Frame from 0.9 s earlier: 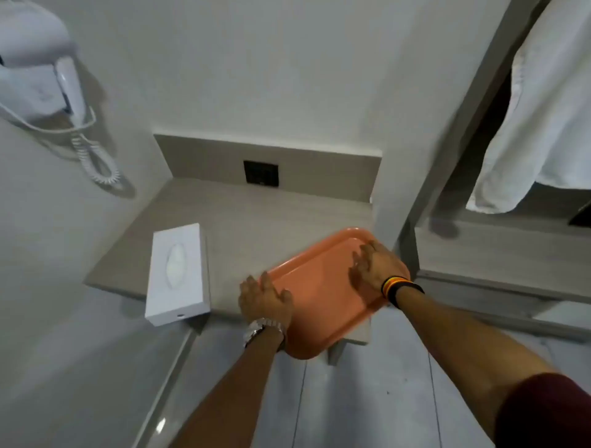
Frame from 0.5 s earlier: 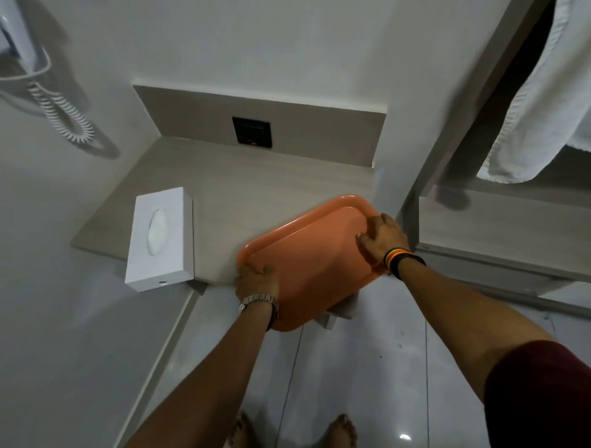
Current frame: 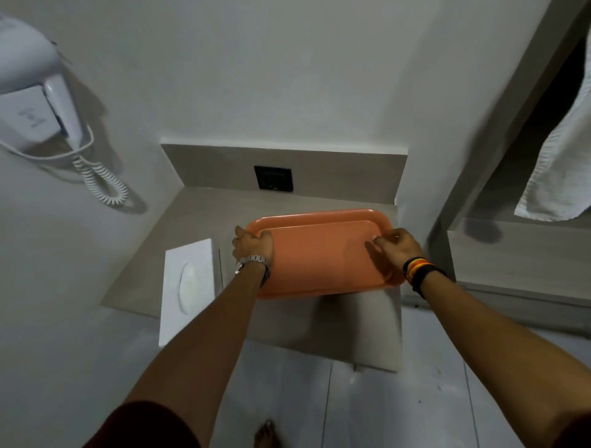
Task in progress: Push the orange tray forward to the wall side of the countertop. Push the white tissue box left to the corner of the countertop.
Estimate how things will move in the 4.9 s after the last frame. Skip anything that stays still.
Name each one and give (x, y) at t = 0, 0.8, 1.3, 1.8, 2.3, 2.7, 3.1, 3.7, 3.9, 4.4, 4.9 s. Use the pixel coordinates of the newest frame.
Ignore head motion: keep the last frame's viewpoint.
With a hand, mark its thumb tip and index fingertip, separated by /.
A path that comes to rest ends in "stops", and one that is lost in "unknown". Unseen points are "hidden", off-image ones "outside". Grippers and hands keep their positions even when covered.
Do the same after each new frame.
orange plastic tray: (323, 253) (294, 231) (291, 230) (291, 221) stops
white tissue box: (189, 289) (189, 289) (189, 289) (189, 289) (194, 291) (192, 291) (184, 271) (175, 216) (179, 218) (168, 215) (167, 203)
left hand: (264, 233)/(242, 230) (251, 219)/(237, 204) (266, 280)/(257, 255) (261, 266)/(257, 244) (205, 260)/(196, 243) (167, 297)/(160, 297) (152, 267)/(160, 274) (151, 207)/(154, 214) (155, 211)/(157, 216) (183, 265)/(173, 243) (182, 250)/(167, 228)
right hand: (374, 235)/(386, 234) (328, 230)/(344, 229) (299, 293)/(311, 267) (299, 278)/(311, 253) (252, 270)/(255, 243) (204, 302)/(213, 284) (197, 283)/(198, 270) (179, 227)/(189, 222) (178, 229)/(188, 223) (198, 279)/(209, 256) (200, 280)/(213, 258)

